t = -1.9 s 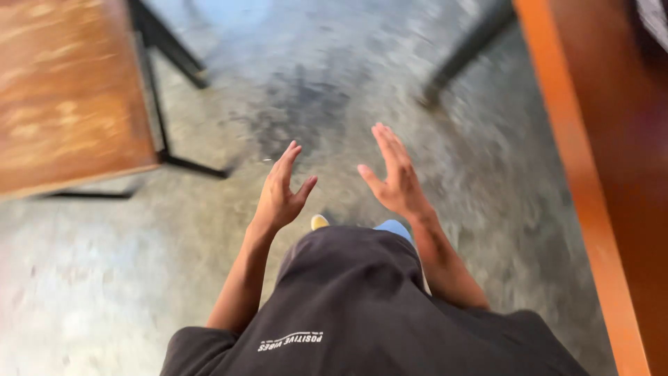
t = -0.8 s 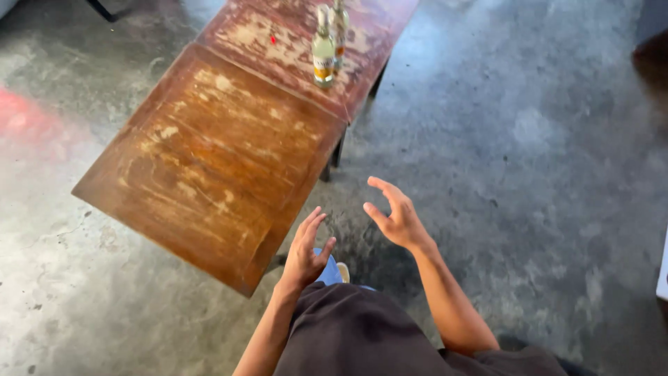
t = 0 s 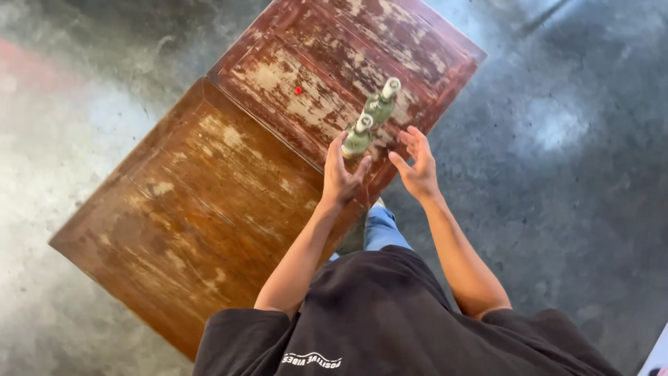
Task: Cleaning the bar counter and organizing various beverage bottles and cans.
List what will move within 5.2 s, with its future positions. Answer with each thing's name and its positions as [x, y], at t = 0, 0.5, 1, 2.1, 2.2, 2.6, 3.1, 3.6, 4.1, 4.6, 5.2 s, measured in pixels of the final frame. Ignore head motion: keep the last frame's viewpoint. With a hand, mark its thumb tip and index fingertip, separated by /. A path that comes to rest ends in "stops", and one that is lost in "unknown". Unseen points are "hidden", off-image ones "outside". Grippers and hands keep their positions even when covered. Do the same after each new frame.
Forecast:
clear liquor bottle with yellow label: [357, 139] [355, 139] [324, 214] outside outside outside outside outside outside outside outside
clear liquor bottle with orange label: [380, 104] [378, 109] [362, 150] outside outside outside outside outside outside outside outside
left hand: [369, 161]/[345, 135] [370, 109]/[364, 118] [330, 213]/[339, 218] outside outside outside outside outside outside outside outside
right hand: [389, 157]/[408, 131] [364, 93]/[371, 96] [361, 162]/[370, 165] outside outside outside outside outside outside outside outside

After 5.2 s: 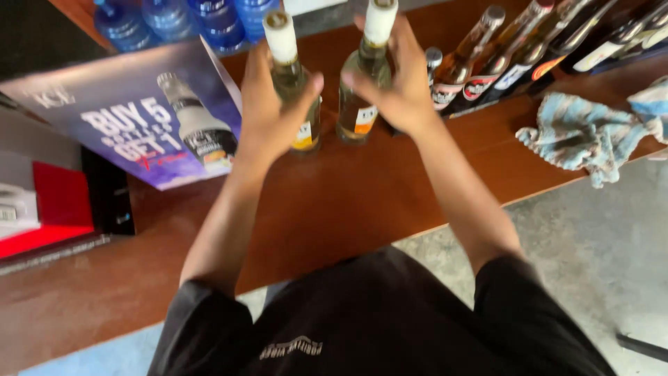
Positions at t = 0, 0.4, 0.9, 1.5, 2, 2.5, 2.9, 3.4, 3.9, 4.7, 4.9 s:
clear liquor bottle with yellow label: [294, 94] [297, 94] [288, 100] [271, 127] [271, 127] [271, 127] hidden hidden hidden hidden hidden
clear liquor bottle with orange label: [365, 84] [369, 87] [363, 84] [350, 102] stops
dingy gray-blue striped cloth: [584, 134] [584, 134] [584, 134] [584, 134] [584, 134] [584, 134] [603, 116] [628, 104] [658, 116] [649, 122] [652, 120]
bright blue and white striped cloth: [652, 107] [652, 107] [652, 107] [652, 107] [652, 107] [652, 107] outside outside outside [665, 100] [665, 99]
left hand: [315, 81]/[287, 45] [319, 80]/[287, 58] [332, 98]/[289, 65] [428, 221]/[414, 163] [536, 247]/[521, 195] [613, 188]/[595, 145] [649, 141]/[616, 105] outside/[646, 91] outside outside/[665, 117] outside/[666, 116]
right hand: [350, 81]/[368, 20] [349, 114]/[383, 51] [348, 121]/[398, 59] [410, 195]/[434, 163] [559, 233]/[572, 205] outside outside outside outside outside outside

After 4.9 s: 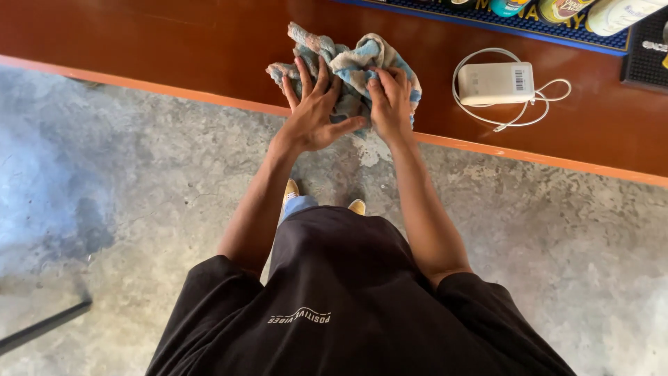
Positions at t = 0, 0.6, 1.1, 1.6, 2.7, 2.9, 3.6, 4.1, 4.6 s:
dingy gray-blue striped cloth: [313, 73] [289, 70] [270, 65] [358, 69] [404, 78] [405, 75] [407, 76] [406, 83] [391, 77]
bright blue and white striped cloth: [380, 73] [343, 70] [341, 64] [415, 77] [515, 54] [546, 32] outside [616, 61] [586, 100]
left hand: [365, 123]/[338, 79] [306, 105]/[296, 67] [278, 90]/[268, 51] [370, 103]/[376, 67] [431, 90]/[437, 58] [438, 96]/[439, 53] [446, 84]/[443, 64] [449, 90]/[444, 63] [413, 81]/[417, 54]
right hand: [370, 81]/[368, 71] [337, 78]/[335, 64] [343, 68]/[339, 63] [427, 79]/[414, 85] [537, 49]/[548, 36] [571, 30]/[588, 10] outside [636, 67]/[644, 45] [536, 88]/[554, 56]

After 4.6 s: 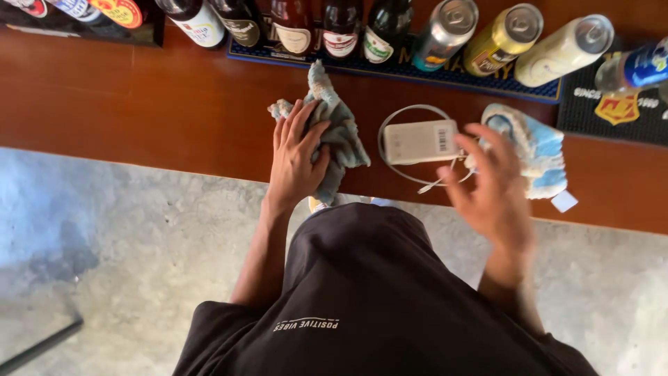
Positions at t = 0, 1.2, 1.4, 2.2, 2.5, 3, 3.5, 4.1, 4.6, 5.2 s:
dingy gray-blue striped cloth: [324, 127] [321, 146] [323, 144] [295, 143] stops
white power bank with cable: [421, 142] [421, 142] [421, 142] [425, 138] [427, 123] [443, 311] outside outside outside outside
left hand: [329, 149]/[329, 124] [288, 143]/[290, 109] [318, 148]/[325, 111] [408, 159]/[426, 113] [420, 168]/[427, 111] [425, 322]/[448, 320] outside outside outside outside
right hand: [442, 166]/[456, 137] [309, 167]/[316, 130] [382, 173]/[427, 131] [437, 186]/[478, 157] [450, 179]/[500, 168] outside outside outside outside outside

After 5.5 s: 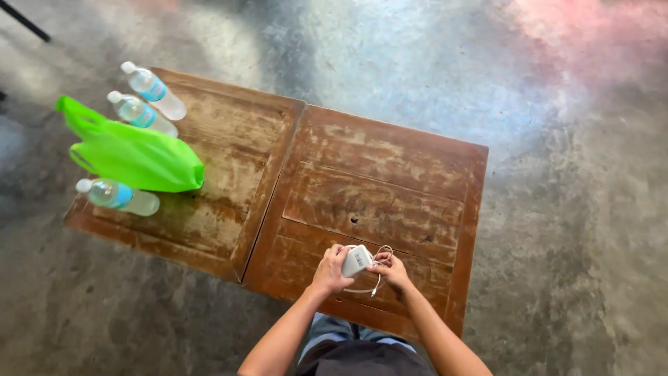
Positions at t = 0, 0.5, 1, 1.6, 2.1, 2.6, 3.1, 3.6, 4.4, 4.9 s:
white power bank with cable: [357, 261] [352, 240] [354, 238] [343, 237] [343, 237] hidden hidden hidden hidden hidden
left hand: [353, 278]/[352, 249] [340, 252]/[348, 228] [342, 251]/[350, 227] [339, 270]/[332, 243] [323, 375]/[306, 362] outside outside outside outside unknown
right hand: [367, 266]/[375, 255] [367, 245]/[373, 238] [375, 241]/[373, 241] [380, 271]/[389, 252] [361, 342]/[356, 336] outside outside outside outside outside

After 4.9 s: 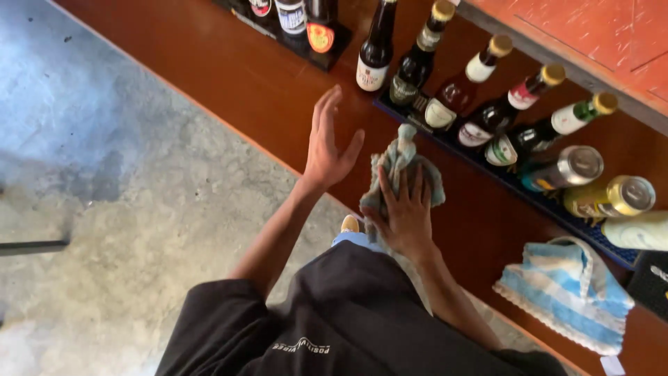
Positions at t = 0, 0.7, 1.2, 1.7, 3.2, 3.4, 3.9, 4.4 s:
dingy gray-blue striped cloth: [402, 183] [391, 167] [391, 167] [391, 167] hidden hidden hidden hidden
dark gold-capped beer bottle with white label: [376, 52] [379, 46] [379, 45] [375, 37] outside outside outside outside
dark gold-capped beer bottle with black and gold label: [412, 71] [412, 71] [417, 64] [418, 62] outside outside outside outside
left hand: [361, 127]/[339, 88] [376, 73]/[368, 24] [373, 74]/[364, 25] [366, 71]/[356, 24] outside outside outside outside
right hand: [358, 208]/[379, 161] [362, 168]/[378, 147] [389, 73]/[439, 54] [384, 67]/[421, 49] outside outside outside outside

